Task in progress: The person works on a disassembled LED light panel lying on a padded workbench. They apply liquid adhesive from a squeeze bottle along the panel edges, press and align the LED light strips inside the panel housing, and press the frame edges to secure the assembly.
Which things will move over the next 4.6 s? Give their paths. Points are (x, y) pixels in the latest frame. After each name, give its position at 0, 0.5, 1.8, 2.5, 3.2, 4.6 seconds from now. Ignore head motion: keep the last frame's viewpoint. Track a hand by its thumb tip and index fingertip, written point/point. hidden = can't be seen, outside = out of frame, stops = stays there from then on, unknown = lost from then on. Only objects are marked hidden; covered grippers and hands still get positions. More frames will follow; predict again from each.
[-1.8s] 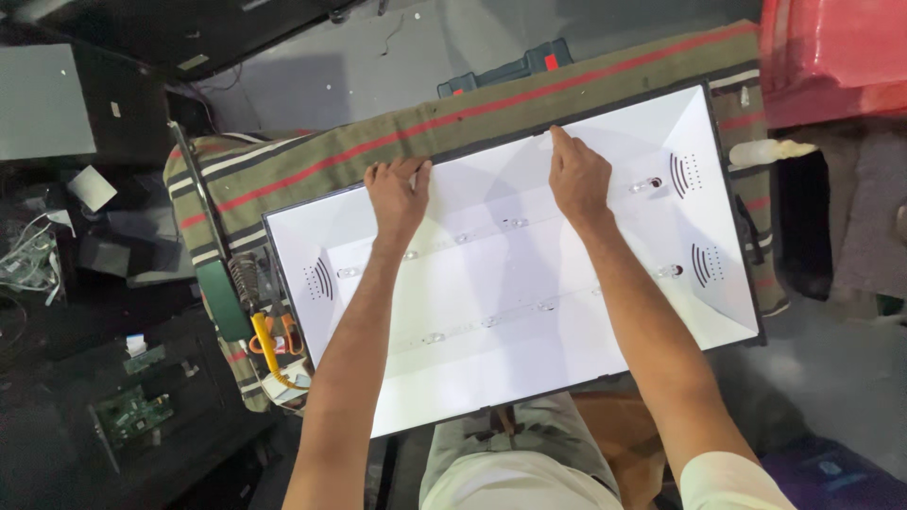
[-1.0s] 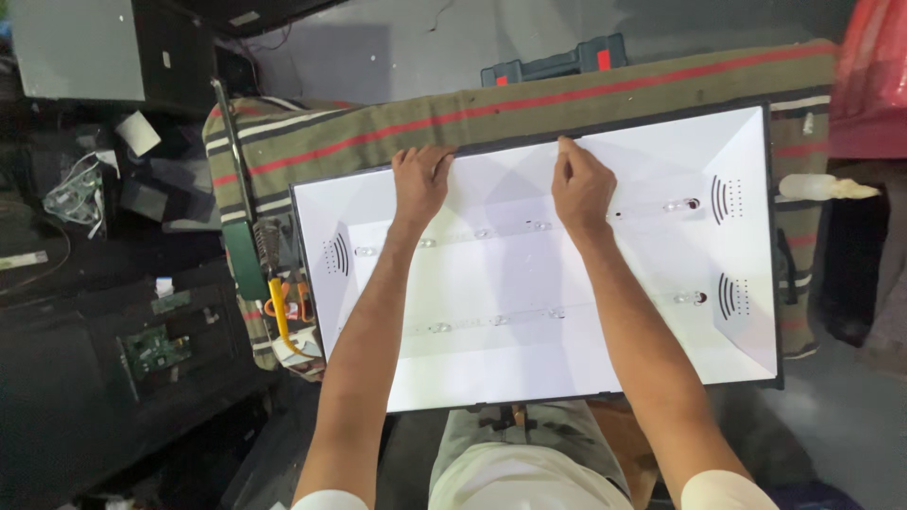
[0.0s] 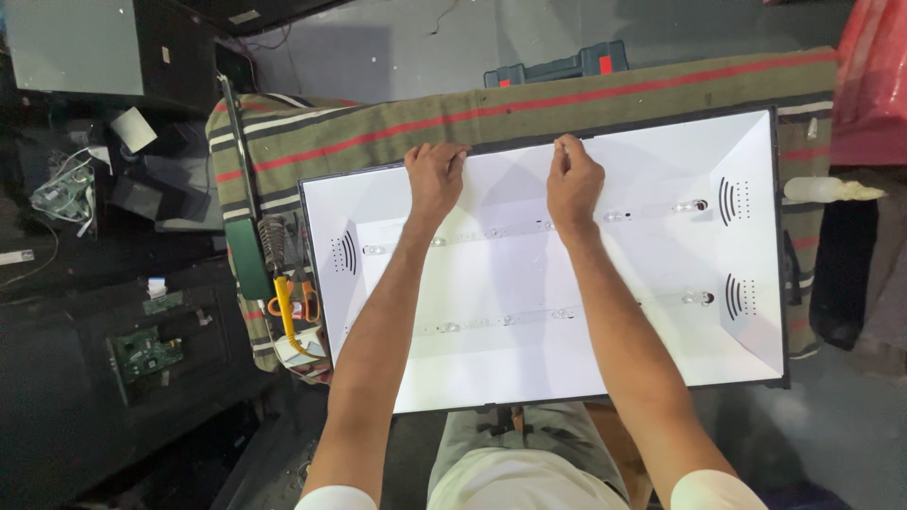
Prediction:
translucent glue squeeze bottle: (826, 188) (826, 188) (472, 138) (417, 146) (415, 146) (398, 131)
left hand: (461, 154)/(468, 153) (451, 155)/(452, 136) (424, 217)/(409, 196) (393, 275)/(372, 260) (416, 263)/(396, 245) (423, 195)/(410, 193)
right hand: (556, 144)/(556, 141) (651, 171)/(659, 188) (482, 149)/(480, 117) (440, 150)/(422, 124) (440, 149)/(422, 126) (430, 126)/(408, 113)

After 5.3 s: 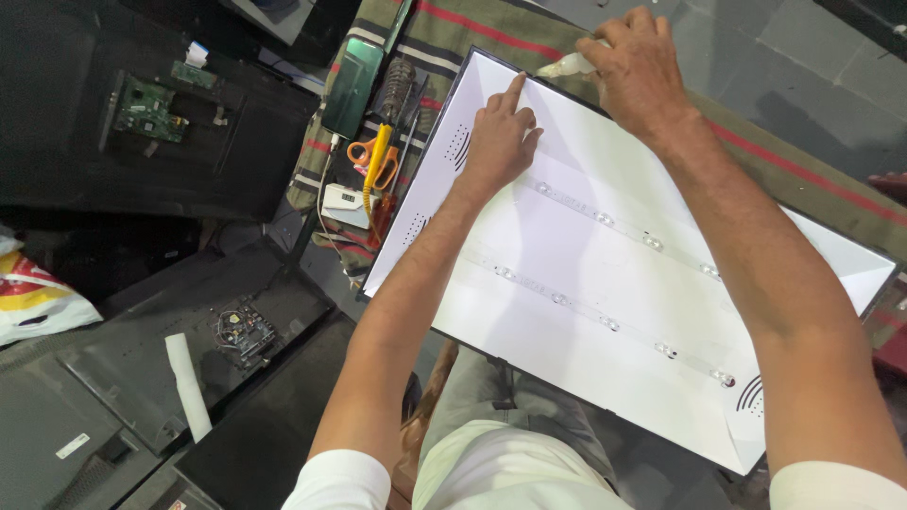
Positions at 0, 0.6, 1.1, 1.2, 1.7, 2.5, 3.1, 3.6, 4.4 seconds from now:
translucent glue squeeze bottle: (578, 64) (564, 61) (571, 63) (574, 64) (599, 80) (634, 100) (660, 114) (680, 126) (704, 145)
left hand: (536, 137)/(529, 131) (534, 136)/(527, 128) (531, 135)/(523, 128) (530, 136)/(524, 128) (531, 139)/(525, 132) (555, 160)/(550, 151) (583, 182)/(576, 174) (597, 188)/(588, 181) (614, 203)/(606, 195)
right hand: (592, 78)/(585, 52) (576, 78)/(572, 49) (591, 73)/(580, 51) (592, 77)/(583, 54) (611, 96)/(607, 70) (645, 116)/(641, 90) (670, 131)/(670, 107) (690, 141)/(689, 118) (719, 161)/(716, 138)

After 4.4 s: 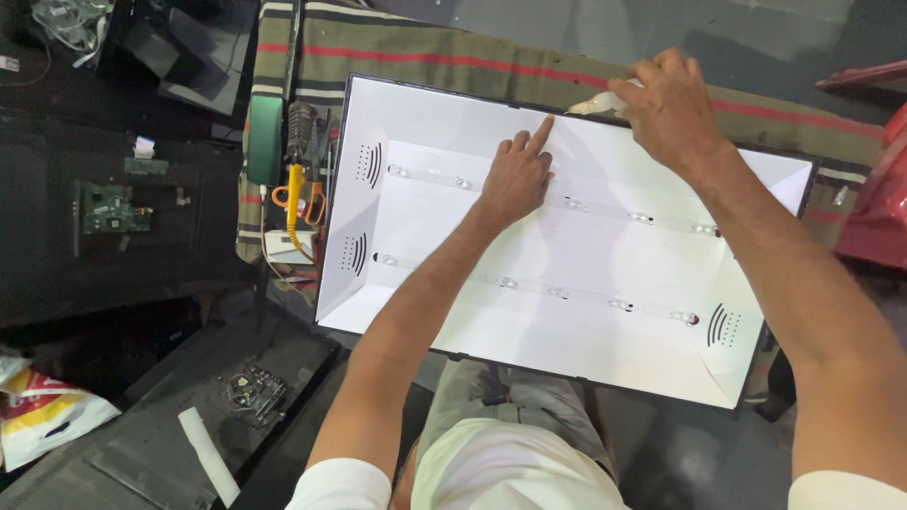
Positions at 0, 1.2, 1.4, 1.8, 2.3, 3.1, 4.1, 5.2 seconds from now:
translucent glue squeeze bottle: (608, 101) (620, 104) (621, 105) (635, 107) (656, 111) (686, 117) (713, 131) (847, 232)
left hand: (548, 178)/(538, 172) (547, 181)/(539, 175) (547, 181)/(539, 175) (547, 182)/(538, 176) (568, 185)/(560, 178) (589, 192)/(586, 184) (594, 195)/(591, 185) (588, 139)/(603, 128)
right hand: (627, 112)/(616, 91) (640, 115)/(627, 93) (638, 115)/(627, 92) (649, 119)/(640, 98) (669, 122)/(660, 102) (696, 128)/(687, 109) (711, 148)/(715, 122) (806, 219)/(845, 211)

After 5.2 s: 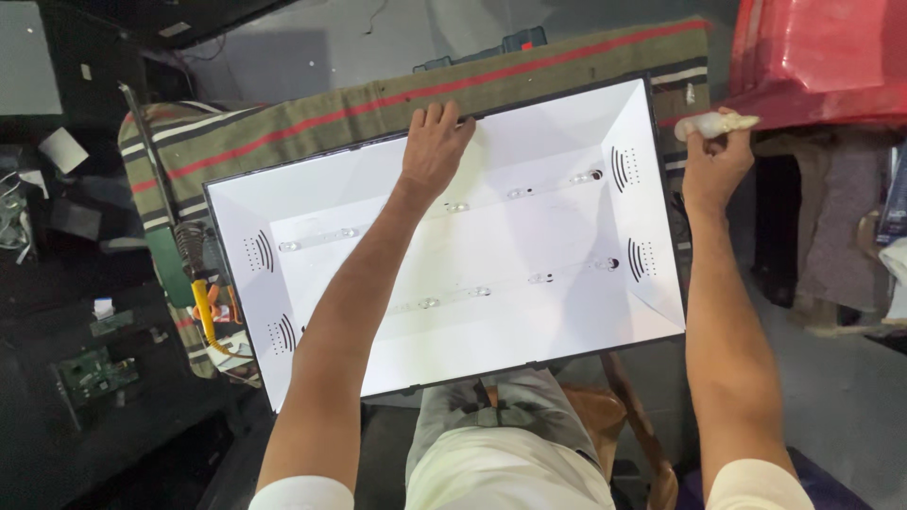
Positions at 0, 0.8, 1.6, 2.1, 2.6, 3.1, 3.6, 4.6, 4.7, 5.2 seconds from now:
translucent glue squeeze bottle: (711, 125) (695, 129) stops
left hand: (460, 137)/(469, 121) (472, 120)/(495, 106) (463, 140)/(475, 127) (423, 139)/(417, 125) (421, 137)/(426, 135) (424, 137)/(430, 134) (422, 135)/(426, 129) (427, 133)/(432, 130) (426, 131)/(429, 128) (448, 152)/(449, 143)
right hand: (689, 121)/(718, 99) (676, 128)/(702, 106) (594, 174)/(601, 163) (487, 131)/(489, 119) (488, 128)/(489, 123) (487, 126)/(488, 126) (497, 130)/(498, 121) (492, 128)/(498, 127) (495, 129)/(501, 124) (493, 126)/(497, 119)

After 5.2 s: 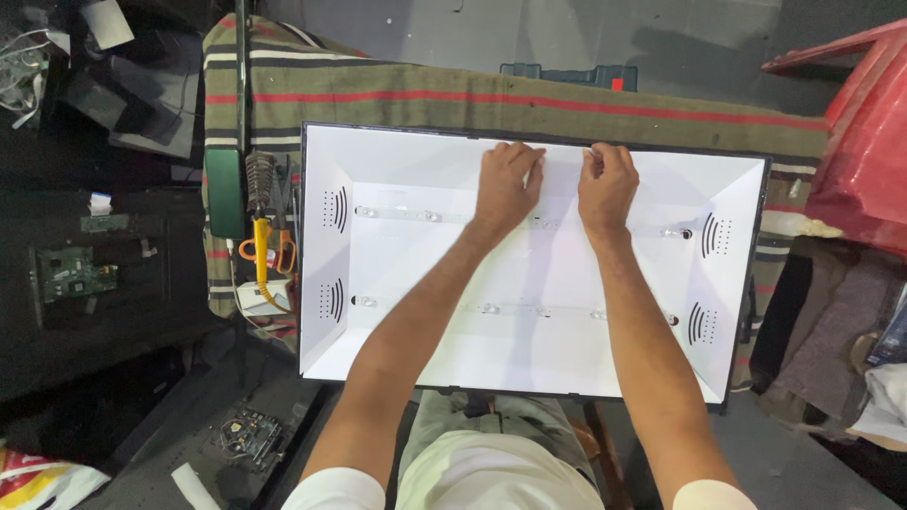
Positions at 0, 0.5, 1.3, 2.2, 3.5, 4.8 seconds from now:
left hand: (538, 164)/(543, 156) (568, 179)/(571, 151) (579, 182)/(584, 151) (581, 182)/(587, 152) stops
right hand: (586, 153)/(592, 148) (589, 151)/(595, 148) (595, 155)/(601, 152) (602, 152)/(604, 150) (609, 149)/(604, 141) (612, 146)/(622, 148)

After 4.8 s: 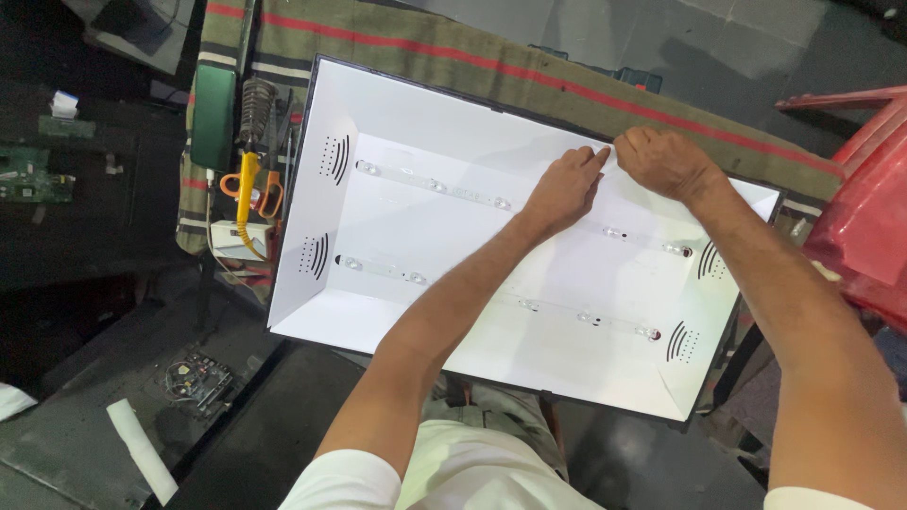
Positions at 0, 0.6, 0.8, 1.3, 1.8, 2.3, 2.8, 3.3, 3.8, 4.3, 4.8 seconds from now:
left hand: (598, 179)/(608, 149) (606, 152)/(608, 142) (603, 149)/(609, 144) (602, 155)/(602, 146) (588, 146)/(587, 140) (581, 148)/(580, 145) (576, 153)/(580, 133) (582, 144)/(586, 137) (544, 134)/(545, 128) (451, 81)/(449, 76) (454, 88)/(453, 92)
right hand: (627, 151)/(638, 155) (621, 150)/(626, 143) (620, 148)/(626, 143) (641, 150)/(642, 136) (617, 158)/(629, 146) (588, 151)/(594, 141) (593, 141)/(594, 143) (592, 148)/(595, 139) (583, 148)/(596, 140) (580, 146)/(587, 139) (581, 146)/(582, 143)

